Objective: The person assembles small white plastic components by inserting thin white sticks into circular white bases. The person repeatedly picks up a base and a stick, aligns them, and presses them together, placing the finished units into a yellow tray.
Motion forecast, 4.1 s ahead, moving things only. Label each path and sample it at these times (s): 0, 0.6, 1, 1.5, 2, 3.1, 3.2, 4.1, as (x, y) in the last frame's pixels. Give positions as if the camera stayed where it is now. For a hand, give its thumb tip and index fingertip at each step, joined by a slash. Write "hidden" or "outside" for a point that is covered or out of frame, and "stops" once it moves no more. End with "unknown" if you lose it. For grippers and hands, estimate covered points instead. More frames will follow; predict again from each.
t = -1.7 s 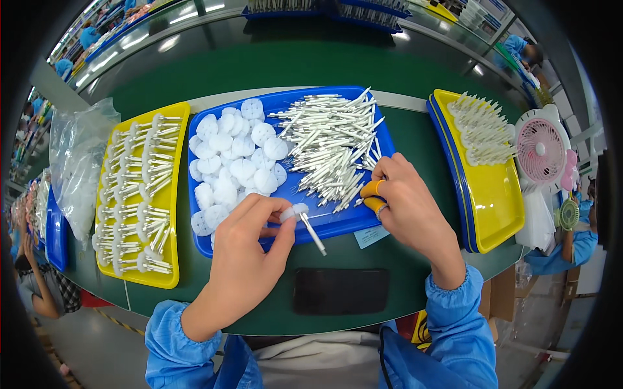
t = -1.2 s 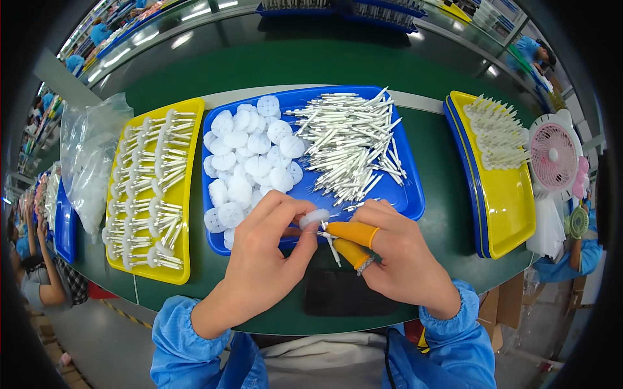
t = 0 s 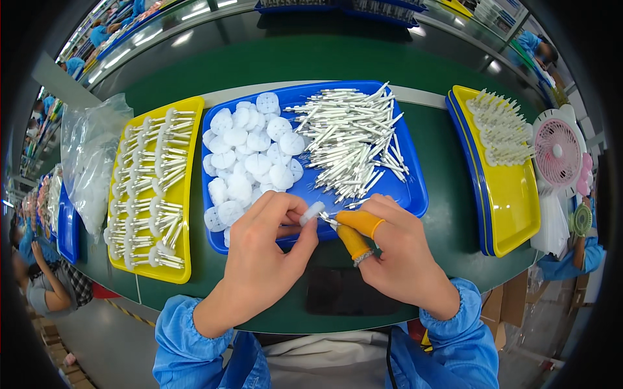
thin white stick: (331, 221) (325, 225) (323, 223) (330, 234) hidden hidden hidden hidden
thin white stick: hidden (365, 201) (367, 201) (368, 202) (330, 219) (331, 224) (333, 220) (324, 226)
left hand: (311, 222)/(304, 211) (310, 231)/(309, 218) (313, 232)/(309, 220) (307, 220)/(308, 209) (314, 229)/(316, 215) (310, 224)/(312, 211) (311, 225)/(310, 211) (312, 235)/(312, 220)
right hand: (357, 255)/(343, 225) (349, 258)/(340, 239) (345, 247)/(332, 232) (385, 210)/(376, 198) (353, 243)/(341, 234) (366, 251)/(339, 221) (368, 246)/(342, 219) (346, 246)/(328, 227)

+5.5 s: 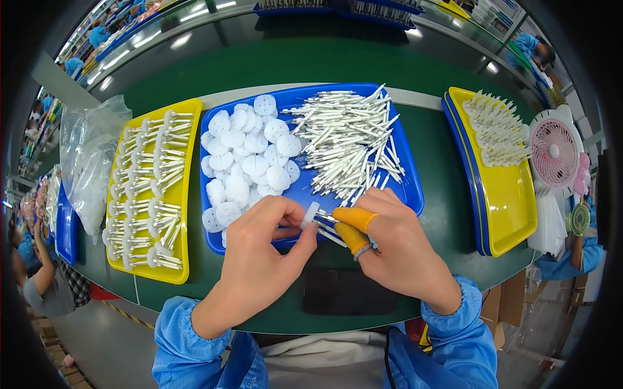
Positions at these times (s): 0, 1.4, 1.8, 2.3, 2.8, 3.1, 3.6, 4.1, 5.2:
round white plastic base: (310, 215) (154, 157) stops
round white plastic base: hidden hidden (271, 177) (300, 208) (307, 213) (307, 214) (305, 211) (310, 221) (310, 216)
thin white stick: hidden hidden (375, 196) (345, 219) (329, 225) (330, 222) (331, 218) (320, 226) (331, 244)
left hand: (307, 227)/(304, 216) (158, 164)/(151, 159) (276, 197)/(278, 178) (300, 209)/(301, 197) (303, 221)/(306, 207) (307, 224)/(301, 213) (305, 224)/(297, 214) (305, 232)/(305, 221) (304, 224)/(309, 207)
right hand: (360, 248)/(338, 222) (403, 197)/(390, 183) (399, 203)/(383, 192) (362, 238)/(347, 210) (357, 254)/(335, 225) (355, 250)/(333, 220) (353, 247)/(340, 224) (341, 256)/(334, 238) (359, 253)/(336, 224)

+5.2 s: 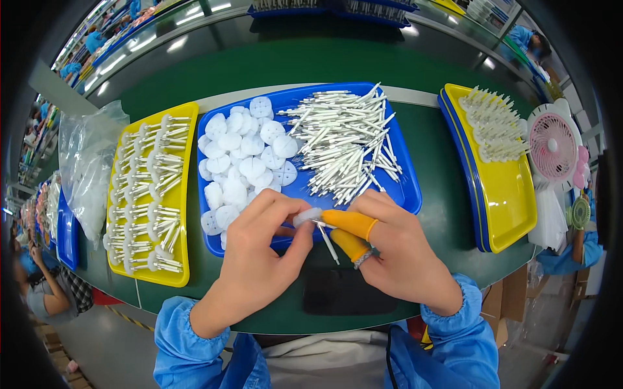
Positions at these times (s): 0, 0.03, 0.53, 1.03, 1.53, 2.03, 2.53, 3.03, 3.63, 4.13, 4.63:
round white plastic base: (308, 217) (309, 216) (308, 214) (310, 221) (306, 217) (302, 211) (309, 217) (311, 217) (311, 223) (290, 203) (303, 212)
thin white stick: (329, 244) (330, 245) (328, 220) (328, 228) (328, 237) (325, 235) hidden hidden hidden hidden hidden
thin white stick: hidden hidden hidden hidden hidden (365, 195) (325, 231) (322, 221) (319, 226) (316, 226) (329, 234)
thin white stick: hidden hidden hidden hidden hidden hidden hidden hidden hidden (350, 201) (337, 222)
left hand: (302, 225)/(307, 208) (303, 227)/(309, 209) (304, 227)/(302, 215) (302, 232)/(302, 221) (299, 228)/(301, 217) (304, 219)/(300, 211) (306, 226)/(307, 215) (308, 227)/(305, 217) (310, 239)/(308, 224) (291, 211)/(288, 198) (300, 221)/(299, 211)
right hand: (358, 253)/(334, 224) (359, 256)/(333, 226) (360, 248)/(338, 217) (345, 257)/(333, 236) (362, 221)/(343, 205) (390, 201)/(376, 189) (358, 255)/(331, 230) (348, 250)/(329, 225) (340, 251)/(331, 240) (361, 203)/(354, 195) (367, 241)/(338, 206)

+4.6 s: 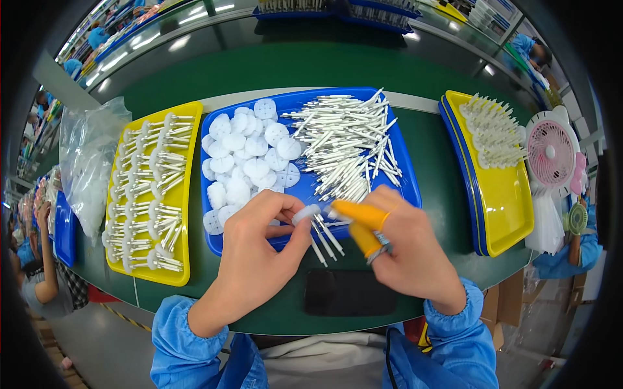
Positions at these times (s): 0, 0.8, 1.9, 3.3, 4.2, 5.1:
round white plastic base: (306, 214) (308, 215) (309, 216) (311, 223) (151, 206) hidden
thin white stick: (339, 224) (329, 222) (327, 220) (320, 228) hidden hidden
left hand: (303, 223)/(302, 212) (306, 224)/(303, 212) (310, 224)/(304, 214) (303, 234)/(302, 225) (162, 203)/(154, 200) (336, 320)/(335, 321)
right hand: (368, 243)/(340, 208) (359, 254)/(340, 225) (355, 252)/(338, 225) (344, 258)/(332, 235) (338, 235)/(341, 228) (350, 301)/(365, 281)

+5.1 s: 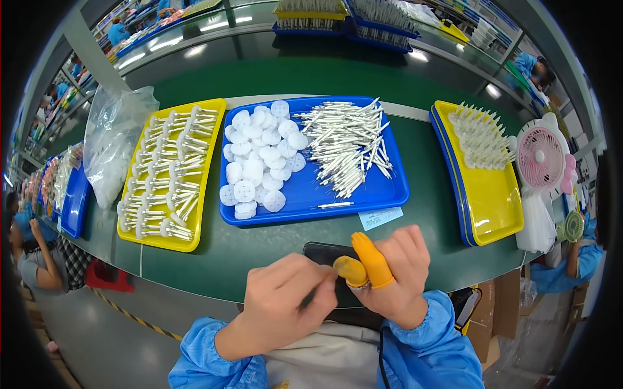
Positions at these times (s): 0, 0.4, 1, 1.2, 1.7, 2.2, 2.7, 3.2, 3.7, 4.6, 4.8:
round white plastic base: (274, 200) (274, 200) (274, 200) (274, 200) (274, 200) (274, 200) (274, 200) (274, 200) (273, 200) (301, 179) (310, 189)
left hand: (329, 282)/(328, 280) (327, 275)/(322, 276) (322, 296)/(322, 279) (337, 315)/(347, 285) (331, 308)/(337, 304) (336, 312)/(339, 305) (340, 314)/(339, 305) (323, 298)/(327, 284) (263, 204)/(264, 190) (300, 183)/(298, 176) (305, 201)/(304, 187)
right hand: (342, 267)/(355, 241) (343, 266)/(351, 241) (332, 286)/(343, 257) (331, 293)/(345, 263) (323, 316)/(328, 276) (329, 310)/(333, 272) (327, 304)/(336, 268) (329, 300)/(327, 276) (358, 281)/(347, 267) (352, 222)/(334, 207) (348, 228)/(332, 205)

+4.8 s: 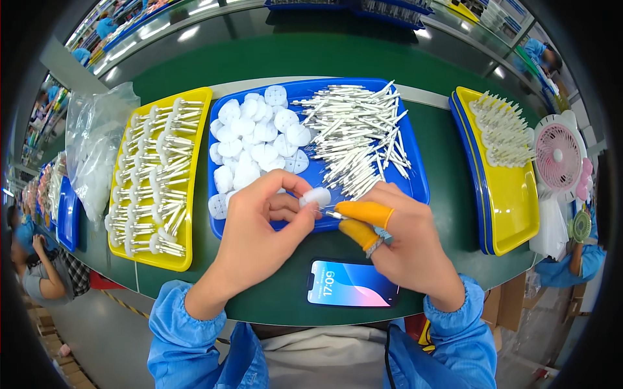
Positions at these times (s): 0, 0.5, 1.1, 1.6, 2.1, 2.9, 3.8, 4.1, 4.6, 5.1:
round white plastic base: (315, 198) (318, 202) (321, 209) (308, 193) (314, 199) (317, 203) (302, 190) (305, 196) (313, 202) (315, 202)
thin white stick: (337, 215) (338, 209) (330, 216) (329, 214) (337, 225) hidden (322, 213) (325, 221) (327, 235) hidden
thin white stick: hidden hidden hidden (373, 170) (349, 203) (327, 211) (323, 211) (330, 217) (335, 233) hidden
thin white stick: hidden hidden hidden hidden hidden hidden (357, 201) (359, 199) (330, 215) (325, 208)
left hand: (309, 210)/(307, 194) (316, 215)/(310, 203) (312, 222)/(313, 210) (304, 206)/(302, 190) (312, 208)/(313, 194) (311, 213)/(311, 203) (297, 196)/(295, 184) (305, 201)/(302, 191) (312, 211)/(315, 197) (312, 214)/(310, 201)
right hand: (360, 241)/(342, 217) (361, 243)/(347, 213) (350, 246)/(339, 222) (399, 192)/(380, 173) (367, 222)/(349, 194) (346, 246)/(335, 219) (387, 206)/(373, 195) (384, 203)/(373, 194) (364, 241)/(339, 213) (348, 240)/(335, 218)

